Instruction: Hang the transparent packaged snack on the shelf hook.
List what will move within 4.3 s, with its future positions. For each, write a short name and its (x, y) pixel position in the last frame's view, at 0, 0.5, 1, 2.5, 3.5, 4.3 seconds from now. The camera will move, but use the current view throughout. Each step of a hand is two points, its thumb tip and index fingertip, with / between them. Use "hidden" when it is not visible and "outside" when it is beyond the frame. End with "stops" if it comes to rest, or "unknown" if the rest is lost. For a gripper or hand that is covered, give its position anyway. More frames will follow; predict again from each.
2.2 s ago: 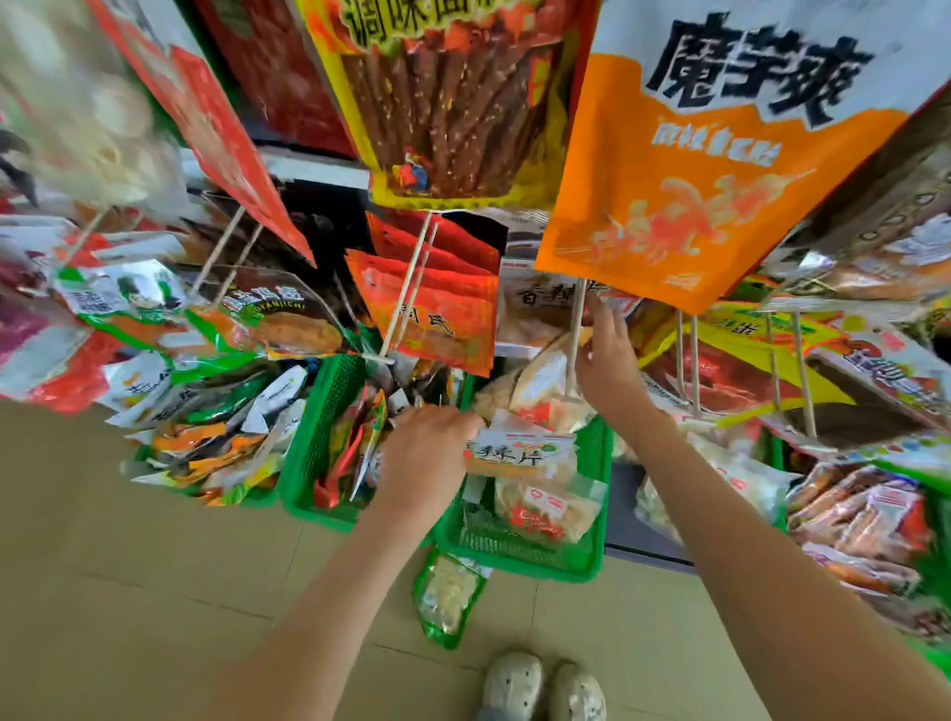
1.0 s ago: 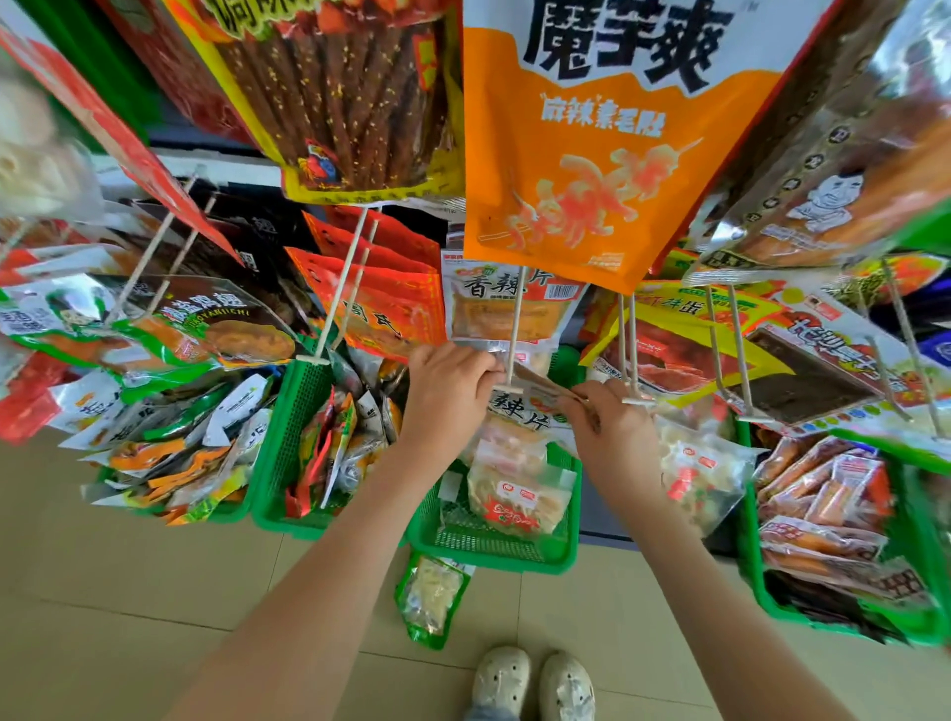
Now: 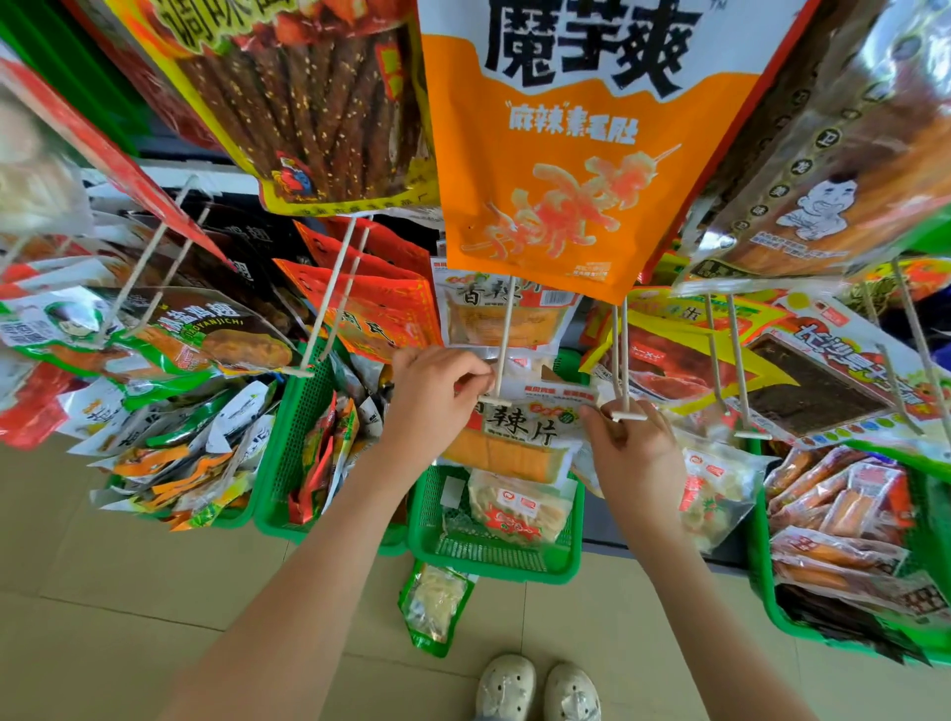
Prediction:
clear white-topped spicy slice packet: (517, 428) (518, 414) (524, 381) (529, 331) stops
small black and red snack packet: (590, 453) (583, 435) (582, 427) (452, 497) (346, 636) (414, 575)
left hand: (486, 374)/(484, 385) (487, 373)/(484, 386) (494, 332)/(489, 335) (427, 496)/(428, 499) (332, 646)/(336, 651) (429, 594)/(435, 602)
right hand: (587, 409)/(602, 450) (580, 401)/(595, 410) (592, 400)/(594, 413) (514, 382)/(545, 320) (361, 670)/(325, 628) (435, 592)/(432, 586)

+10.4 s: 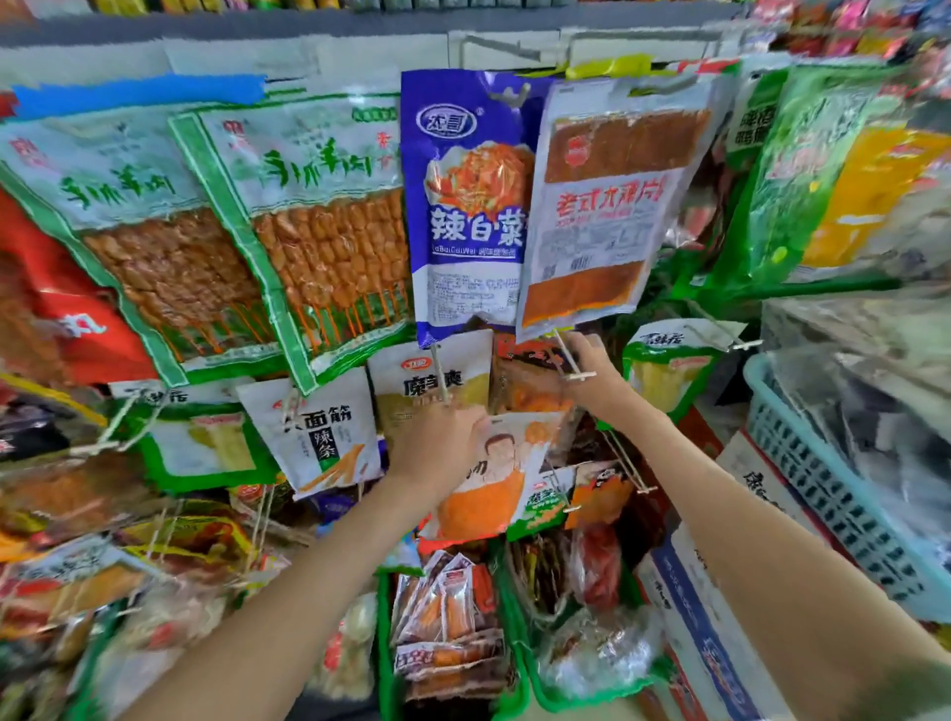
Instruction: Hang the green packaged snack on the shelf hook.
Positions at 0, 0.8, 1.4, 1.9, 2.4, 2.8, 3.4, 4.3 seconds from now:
white and orange spicy strip packet: (487, 479) (431, 601) outside outside outside outside outside outside
left hand: (480, 411)/(481, 423) (406, 523)/(409, 545) outside outside outside outside outside outside
right hand: (556, 379)/(554, 342) (487, 491)/(485, 494) outside outside outside outside outside outside

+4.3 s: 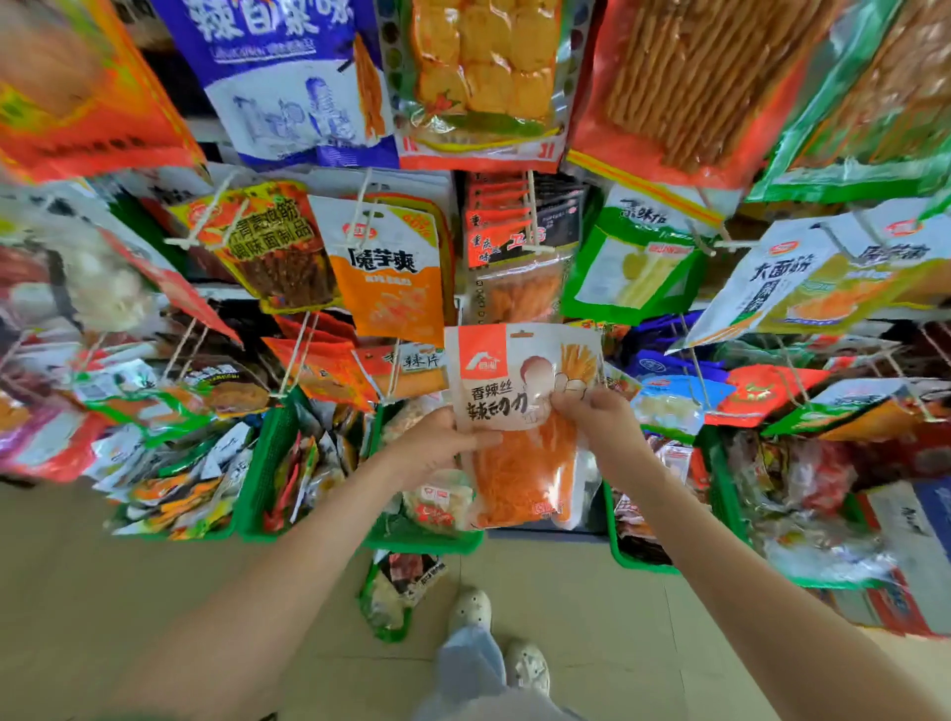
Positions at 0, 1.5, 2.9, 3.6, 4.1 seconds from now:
white and orange spicy strip packet: (523, 424) outside (57, 465) (96, 423) (105, 416)
left hand: (504, 437)/(499, 420) outside (47, 427)/(52, 438) (68, 383)/(72, 385) (79, 387)/(60, 382)
right hand: (554, 398)/(554, 413) (5, 424)/outside (57, 444)/(84, 441) (113, 388)/(123, 404) (134, 378)/(135, 396)

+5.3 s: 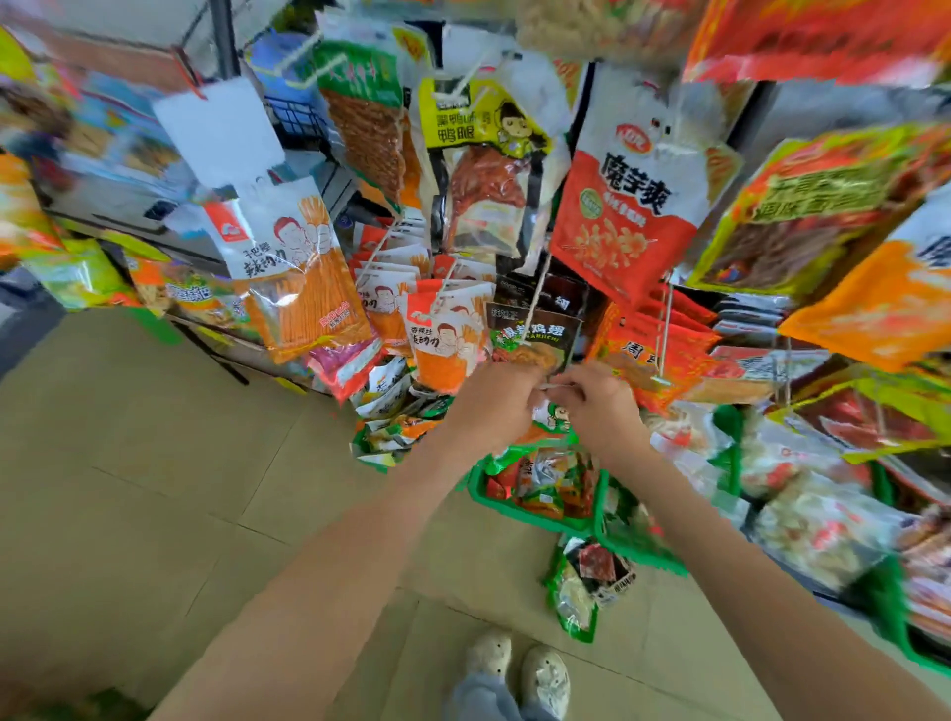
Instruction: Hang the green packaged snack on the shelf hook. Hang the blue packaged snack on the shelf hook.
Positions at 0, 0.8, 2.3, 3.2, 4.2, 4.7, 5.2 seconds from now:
green and white cartoon girl snack packet: (538, 421) outside hidden hidden hidden hidden hidden

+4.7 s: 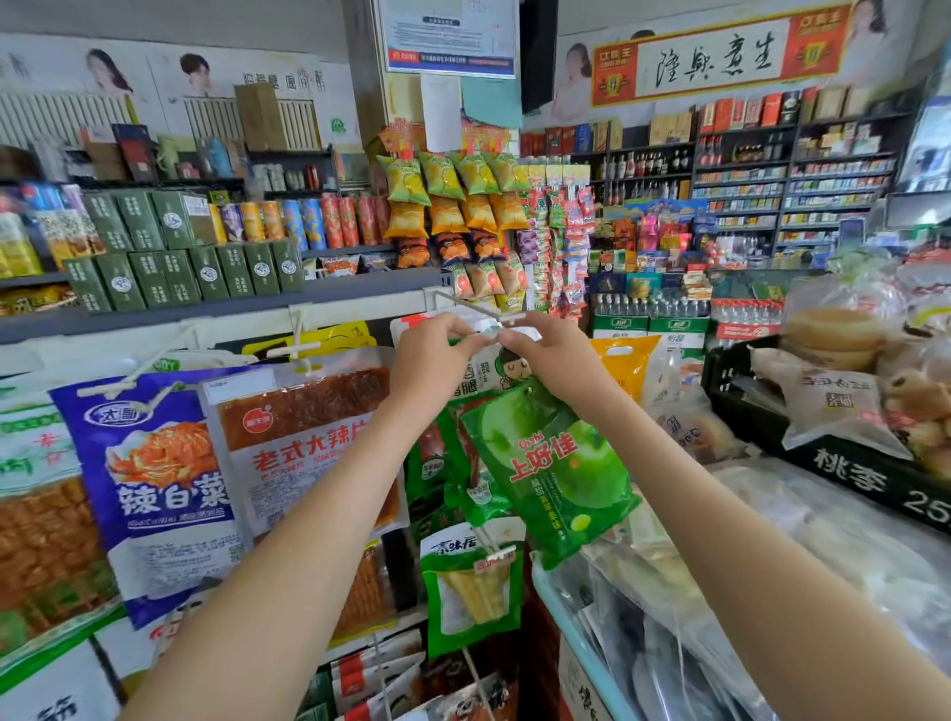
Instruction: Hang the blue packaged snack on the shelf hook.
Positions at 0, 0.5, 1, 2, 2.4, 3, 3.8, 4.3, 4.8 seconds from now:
green apple candy bag: (553, 465) (460, 586) outside hidden hidden hidden hidden hidden hidden
left hand: (485, 328)/(472, 329) (405, 520)/(411, 523) outside unknown
right hand: (500, 326)/(502, 321) (392, 427)/(407, 435) outside unknown

